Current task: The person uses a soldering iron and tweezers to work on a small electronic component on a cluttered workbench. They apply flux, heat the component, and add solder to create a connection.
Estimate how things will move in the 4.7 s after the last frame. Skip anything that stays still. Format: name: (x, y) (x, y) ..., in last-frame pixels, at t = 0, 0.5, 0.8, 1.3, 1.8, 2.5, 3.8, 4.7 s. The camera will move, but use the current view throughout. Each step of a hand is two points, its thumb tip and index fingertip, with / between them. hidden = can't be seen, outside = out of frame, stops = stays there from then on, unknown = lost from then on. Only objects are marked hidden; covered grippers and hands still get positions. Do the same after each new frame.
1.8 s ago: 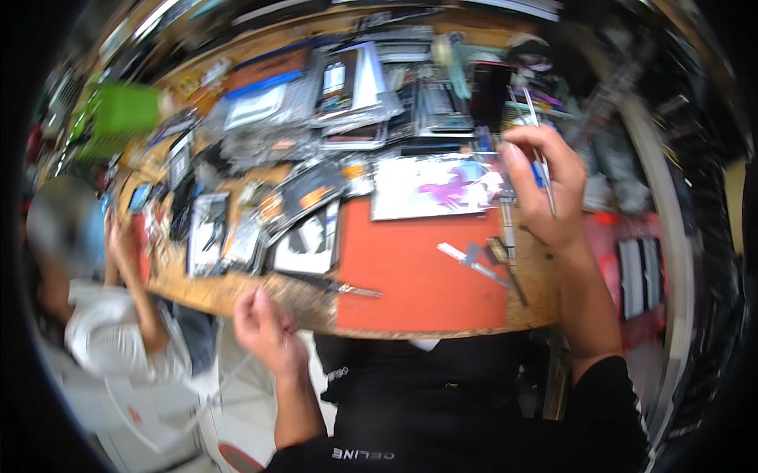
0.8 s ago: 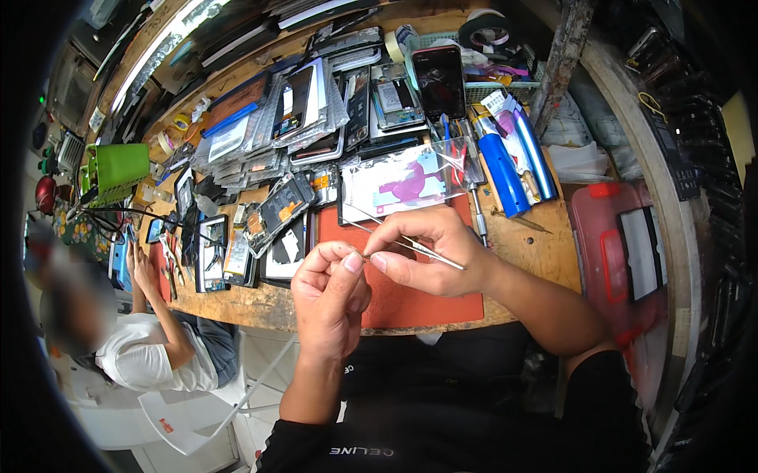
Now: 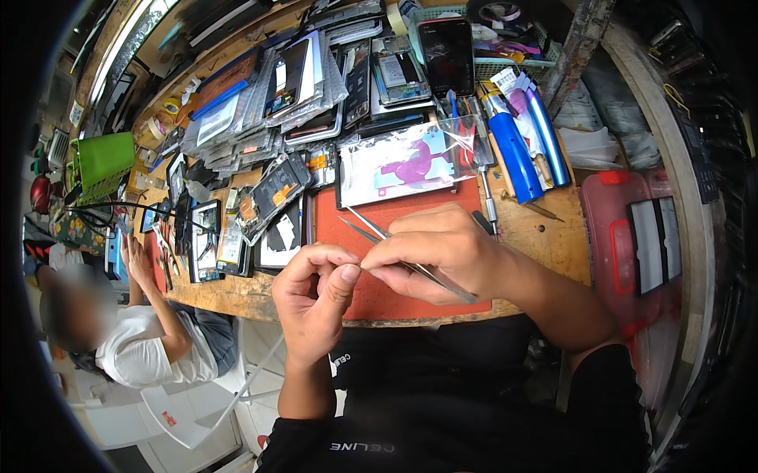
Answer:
metal tweezers: (409, 260) (404, 262) (405, 263) (412, 254) (411, 245) (407, 246) (408, 241) (416, 210)
left hand: (355, 265)/(349, 257) (355, 269)/(349, 263) (357, 271)/(351, 265) (358, 274)/(347, 268) (356, 272)/(342, 267) (348, 269)/(343, 282) (343, 266)/(350, 271) (354, 254)/(347, 256)
right hand: (383, 271)/(369, 265) (382, 278)/(373, 267) (382, 278)/(373, 267) (381, 283)/(370, 265) (380, 273)/(369, 265) (372, 269)/(366, 269) (370, 258)/(373, 265) (395, 208)/(389, 200)

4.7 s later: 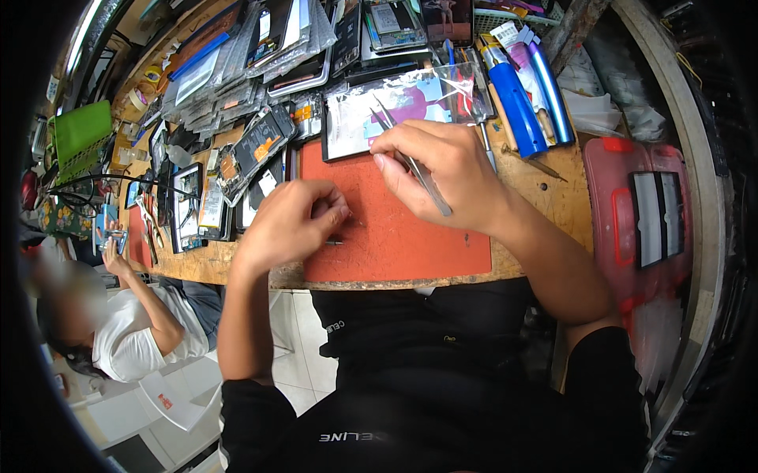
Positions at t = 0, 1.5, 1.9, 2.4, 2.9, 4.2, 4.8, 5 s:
metal tweezers: (410, 160) (531, 214) (523, 217) (517, 233) (519, 245) (457, 297) (416, 308) (419, 302)
small glass flux jar: hidden hidden hidden hidden hidden (352, 243) (339, 245) (337, 243)
left hand: (341, 211)/(335, 213) (251, 242)/(245, 226) (225, 254)/(227, 258) (165, 88)/(168, 82) (182, 7)/(168, 5) (350, 256)/(350, 234) (353, 258)/(333, 244) (350, 255)/(328, 243)
right hand: (387, 158)/(380, 149) (525, 211)/(521, 195) (513, 209)/(511, 189) (509, 228)/(506, 211) (510, 234)/(511, 217) (421, 289)/(418, 275) (382, 291)/(375, 276) (386, 290)/(380, 274)

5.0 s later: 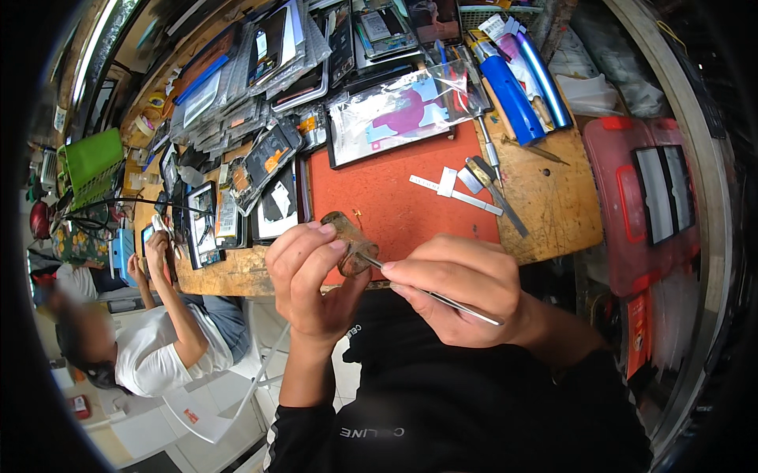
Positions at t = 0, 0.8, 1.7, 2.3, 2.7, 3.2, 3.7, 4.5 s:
metal tweezers: (430, 292) (430, 300) (459, 282) (435, 312) (451, 298) (451, 282) (453, 281) (469, 219)
small glass flux jar: (349, 244) (363, 240) (370, 237) (371, 241) (367, 244) (365, 243) (365, 243) (350, 234)
left hand: (363, 254)/(340, 242) (366, 250)/(349, 220) (380, 255)/(356, 219) (369, 258)/(357, 222) (368, 255)/(354, 223) (369, 255)/(352, 228) (368, 255)/(350, 227) (348, 245)/(328, 214)
right hand: (398, 283)/(391, 267) (412, 295)/(401, 274) (433, 281)/(426, 263) (428, 306)/(411, 290) (424, 295)/(417, 273) (421, 284)/(414, 268) (424, 283)/(417, 267) (471, 212)/(450, 213)

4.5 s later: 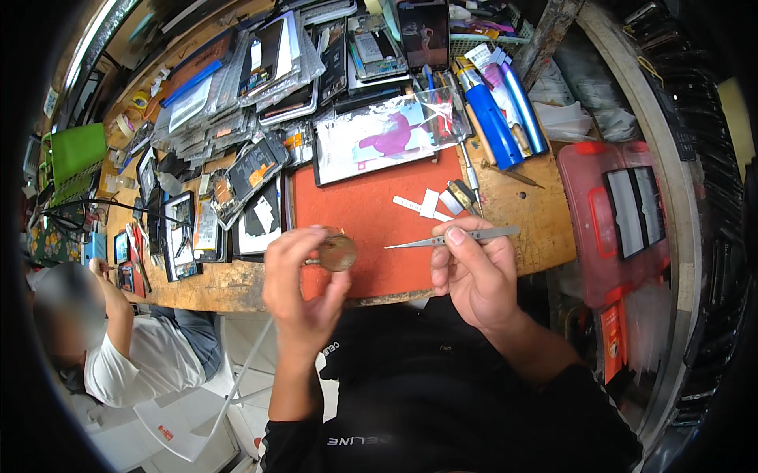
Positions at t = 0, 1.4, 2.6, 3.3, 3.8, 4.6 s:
metal tweezers: (452, 239) (426, 265) (395, 255) (395, 258) stops
small glass flux jar: (336, 252) (339, 255) (304, 200) stops
left hand: (333, 263)/(316, 232) (343, 267)/(332, 245) (285, 250)/(283, 234) (329, 278)/(339, 248) stops
right hand: (454, 233)/(434, 233) (413, 262)/(396, 259) (386, 257)/(370, 246) (386, 260)/(372, 248) (389, 263)/(369, 254) (395, 273)/(371, 259)

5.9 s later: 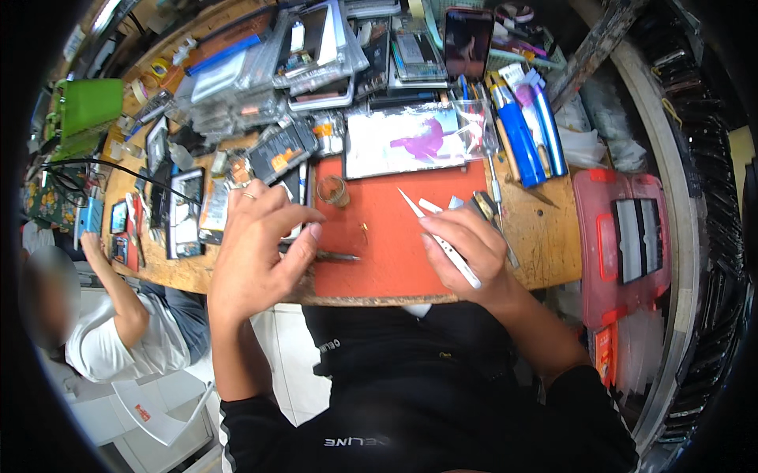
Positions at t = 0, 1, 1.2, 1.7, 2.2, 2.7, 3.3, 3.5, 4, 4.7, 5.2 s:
metal tweezers: (441, 240) (542, 260) (542, 257) (543, 258) (534, 259) (522, 259) (521, 261) (527, 257) (467, 127) (473, 163) (474, 204)
tiny dark component strip: hidden hidden hidden hidden hidden hidden hidden hidden hidden (378, 121) (385, 218)
left hand: (312, 232)/(309, 221) (235, 18)/(232, 12) (178, 32)/(181, 29) (186, 36)/(178, 24) (190, 30)/(187, 28) outside unknown
right hand: (429, 239)/(427, 221) (537, 244)/(536, 231) (537, 243)/(537, 229) (539, 244)/(541, 231) (532, 246)/(534, 232) (517, 248)/(518, 235) (512, 248)/(515, 234) (515, 240)/(519, 225) (427, 117)/(395, 123) (415, 143)/(417, 145) (420, 203)/(423, 191)

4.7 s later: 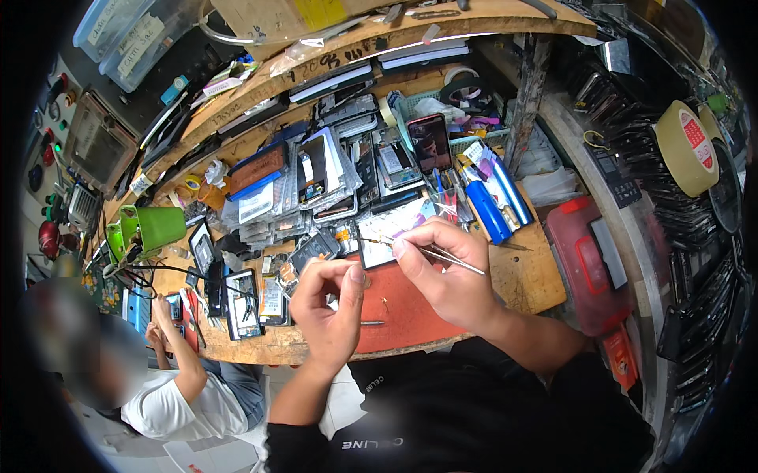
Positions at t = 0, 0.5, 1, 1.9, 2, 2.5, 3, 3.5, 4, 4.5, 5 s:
metal tweezers: (429, 252) (442, 273) (428, 311) (431, 321) (428, 321) (420, 331) (418, 341) stops
tiny dark component strip: (370, 241) (390, 292) (404, 328) (384, 329) stops
left hand: (355, 267)/(351, 263) (395, 293)/(394, 296) (401, 337)/(397, 337) (383, 338)/(379, 335) stops
right hand: (393, 250)/(395, 250) (408, 280)/(409, 272) (404, 323)/(403, 322) (411, 330)/(407, 313) (410, 332)/(405, 315) (402, 334)/(396, 323) (413, 343)/(401, 336) stops

